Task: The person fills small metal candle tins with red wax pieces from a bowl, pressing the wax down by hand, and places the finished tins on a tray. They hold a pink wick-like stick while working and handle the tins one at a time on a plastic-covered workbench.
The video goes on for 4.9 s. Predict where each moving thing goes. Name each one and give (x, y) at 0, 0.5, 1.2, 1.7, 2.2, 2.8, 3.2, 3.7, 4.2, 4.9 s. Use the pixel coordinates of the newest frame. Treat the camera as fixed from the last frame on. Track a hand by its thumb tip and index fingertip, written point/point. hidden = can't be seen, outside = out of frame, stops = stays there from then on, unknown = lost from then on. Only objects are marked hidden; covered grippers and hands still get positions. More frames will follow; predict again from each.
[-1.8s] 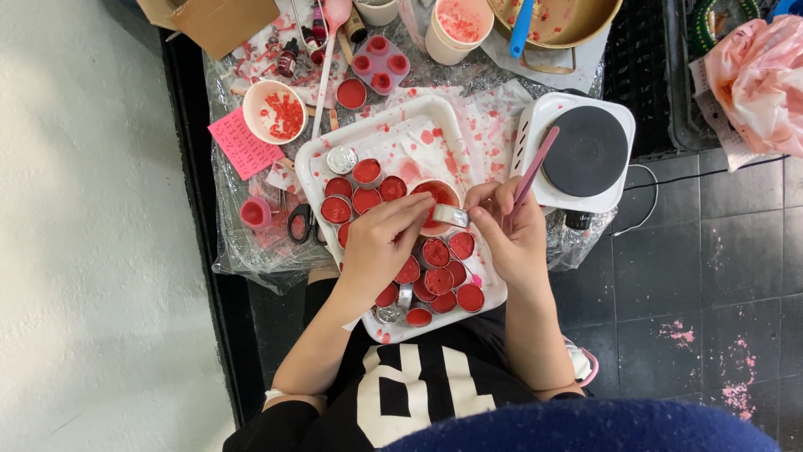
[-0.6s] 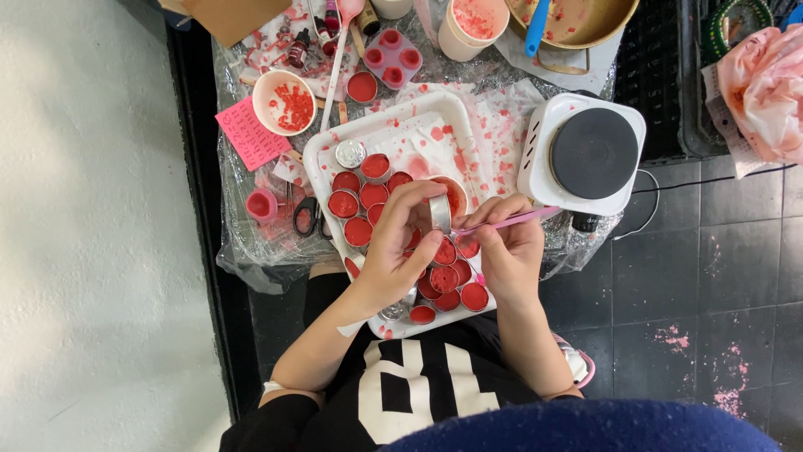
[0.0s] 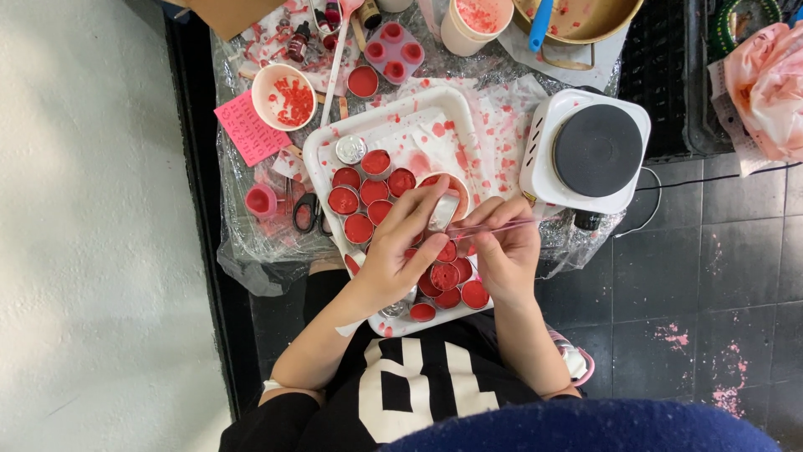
pink stick-like tool: (504, 227) (500, 234) (512, 236) (541, 238) (523, 241) (508, 247) (512, 259) (512, 256) (498, 264) (485, 263)
small metal candle tin: (443, 212) (448, 219) (454, 223) (449, 220) (443, 226) (436, 227) (435, 222) (436, 229) (418, 196) (422, 186)
left hand: (444, 237)/(443, 182) (446, 245)/(452, 192) (450, 243)/(457, 196) (456, 244)/(445, 196) (456, 248)/(433, 206) (437, 236)/(435, 208) (419, 216)/(435, 204) (450, 247)/(446, 206) (396, 190)/(422, 195) (398, 182)/(416, 172)
right hand: (481, 231)/(493, 221) (478, 238)/(493, 232) (477, 238)/(495, 235) (498, 235)/(514, 233) (462, 239)/(509, 237) (457, 237)/(489, 240) (458, 237)/(490, 246) (463, 236)/(491, 246) (456, 244)/(485, 257) (452, 243)/(480, 257)

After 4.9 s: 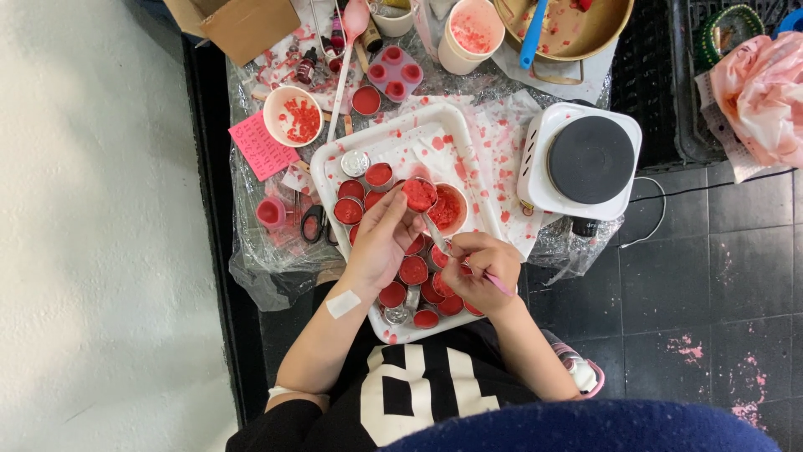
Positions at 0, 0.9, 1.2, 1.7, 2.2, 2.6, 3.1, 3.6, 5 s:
pink stick-like tool: (482, 271) (507, 248) (496, 231) (493, 213) (502, 213) (486, 224) (492, 215) (497, 215) (528, 198)
small metal candle tin: (420, 198) (413, 205) (433, 218) (431, 214) (434, 216) (429, 217) (429, 226) (439, 231) (456, 213)
red wax disc: (418, 195) (415, 202) (438, 218) (434, 214) (435, 213) (427, 213) (423, 224) (428, 232) (438, 224)
left hand: (397, 196)/(415, 186) (407, 208)/(411, 186) (436, 230)/(436, 198) (432, 223)/(432, 201) (425, 226)/(430, 188) (426, 225)/(431, 194) (414, 225)/(431, 212) (419, 230)/(439, 220) (425, 228)/(440, 212)
right hand: (450, 253)/(477, 265) (461, 238)/(500, 245) (443, 239)/(485, 242) (449, 228)/(484, 231) (452, 226)/(493, 223) (450, 229)/(480, 234) (454, 246)/(487, 233) (466, 250)/(493, 236) (479, 209)/(512, 217)

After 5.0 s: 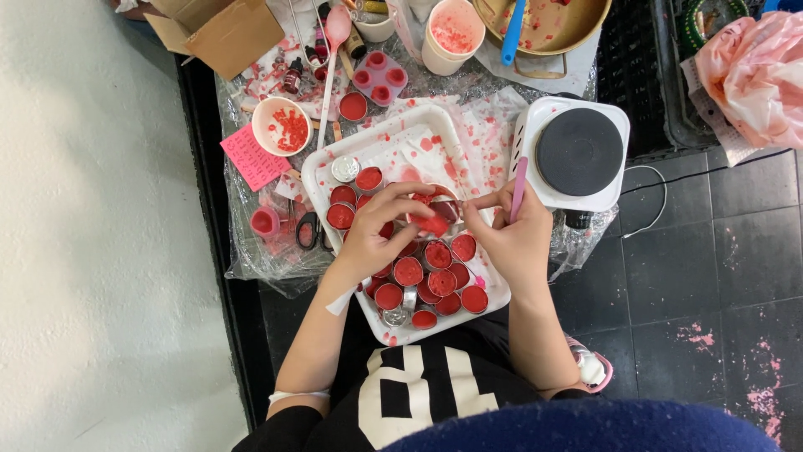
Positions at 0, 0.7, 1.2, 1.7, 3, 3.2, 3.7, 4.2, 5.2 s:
pink stick-like tool: (517, 192) (527, 199) (507, 212) (506, 208) (508, 224) (510, 221) (503, 215) (490, 209) (496, 200)
small metal candle tin: (445, 211) (445, 213) (431, 224) (433, 236) (428, 223) (429, 223) (423, 217) stops
red wax disc: (429, 222) (419, 208) (422, 196) (422, 196) (422, 196) (422, 196) hidden hidden hidden
left hand: (416, 228)/(429, 210) (425, 218)/(427, 191) (432, 232)/(433, 221) (432, 241)/(440, 232) (427, 226)/(435, 216) (427, 226)/(434, 217) (430, 220)/(425, 201) (426, 211)/(427, 193) (424, 214)/(423, 209)
right hand: (469, 206)/(502, 211) (473, 208)/(514, 218) (458, 224)/(494, 227) (457, 237)/(490, 229) (455, 224)/(495, 226) (455, 224)/(496, 223) (453, 219)/(490, 218) (444, 225)/(481, 212) (443, 212)/(485, 201)

